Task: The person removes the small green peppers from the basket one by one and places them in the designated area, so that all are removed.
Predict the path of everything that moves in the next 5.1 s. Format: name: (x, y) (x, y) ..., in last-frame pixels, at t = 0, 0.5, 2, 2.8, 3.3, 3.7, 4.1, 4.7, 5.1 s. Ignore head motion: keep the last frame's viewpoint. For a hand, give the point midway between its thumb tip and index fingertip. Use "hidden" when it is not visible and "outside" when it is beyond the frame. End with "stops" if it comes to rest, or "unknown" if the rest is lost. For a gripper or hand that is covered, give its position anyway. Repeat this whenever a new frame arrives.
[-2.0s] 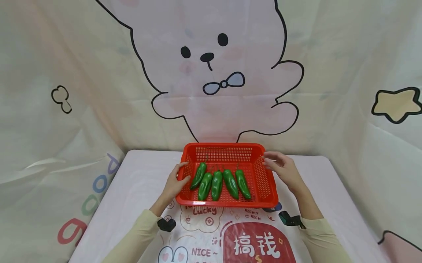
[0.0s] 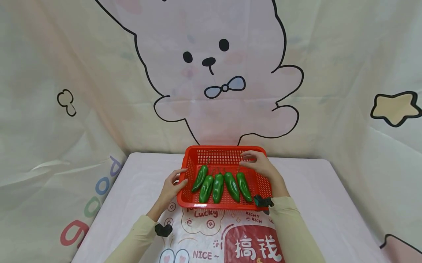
small green pepper: (244, 187) (244, 187) (243, 187) (242, 184) (236, 178) (233, 175) (228, 172) (225, 169) (226, 166)
right hand: (244, 160) (242, 161) (240, 176) (240, 173) (237, 165) (234, 162) (231, 159) (230, 155) (231, 153)

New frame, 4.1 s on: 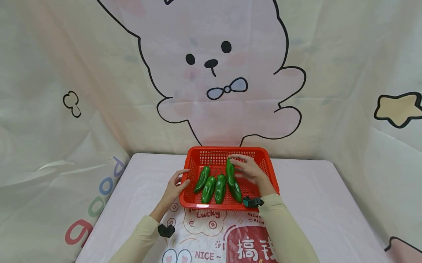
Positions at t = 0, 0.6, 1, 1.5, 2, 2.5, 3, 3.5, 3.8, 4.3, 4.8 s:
small green pepper: (230, 173) (227, 170) (228, 167) (229, 164) (238, 166) (252, 169) (264, 173) (279, 175) (285, 173) (289, 171) (283, 175)
right hand: (233, 159) (232, 156) (233, 154) (234, 154) (242, 155) (256, 159) (269, 162) (285, 164) (292, 163) (295, 162) (289, 166)

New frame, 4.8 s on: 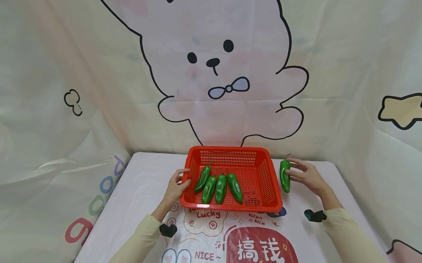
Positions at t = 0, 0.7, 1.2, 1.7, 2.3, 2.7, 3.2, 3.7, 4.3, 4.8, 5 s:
right hand: (291, 167) (286, 171) (286, 172) (287, 172) (287, 171) (294, 166) (293, 165) (284, 164) (263, 158) (249, 155) (243, 153)

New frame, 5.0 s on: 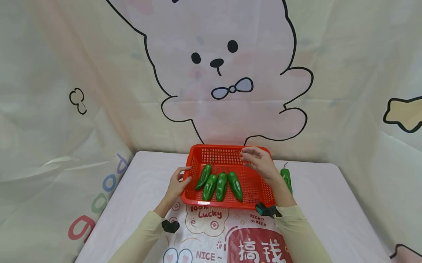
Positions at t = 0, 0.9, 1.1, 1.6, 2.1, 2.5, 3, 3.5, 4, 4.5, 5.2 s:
small green pepper: (235, 186) (235, 186) (235, 186) (235, 186) (235, 186) (236, 187) (235, 187) (233, 185) (233, 185) (233, 184) (235, 170)
right hand: (246, 153) (239, 159) (240, 162) (237, 169) (236, 175) (234, 178) (234, 179) (234, 177) (232, 177) (234, 174) (238, 159)

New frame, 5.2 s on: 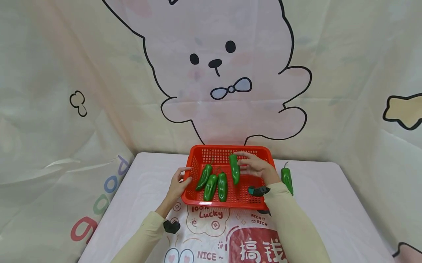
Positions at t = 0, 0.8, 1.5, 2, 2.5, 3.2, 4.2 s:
small green pepper: (235, 169) (240, 158) (250, 162) (258, 168) (265, 172) (289, 177) (304, 182)
right hand: (238, 159) (245, 148) (256, 150) (265, 157) (274, 163) (297, 168) (310, 173)

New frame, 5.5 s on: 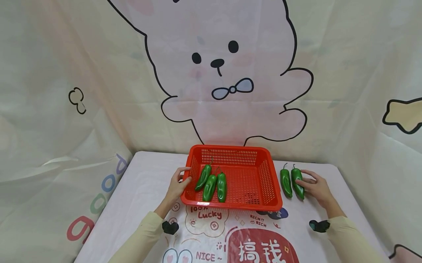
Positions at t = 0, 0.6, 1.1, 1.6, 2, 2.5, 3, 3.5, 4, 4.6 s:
right hand: (303, 176) (301, 177) (304, 179) (311, 174) (304, 170) (288, 164) (270, 158) (252, 155) (241, 156) (230, 155)

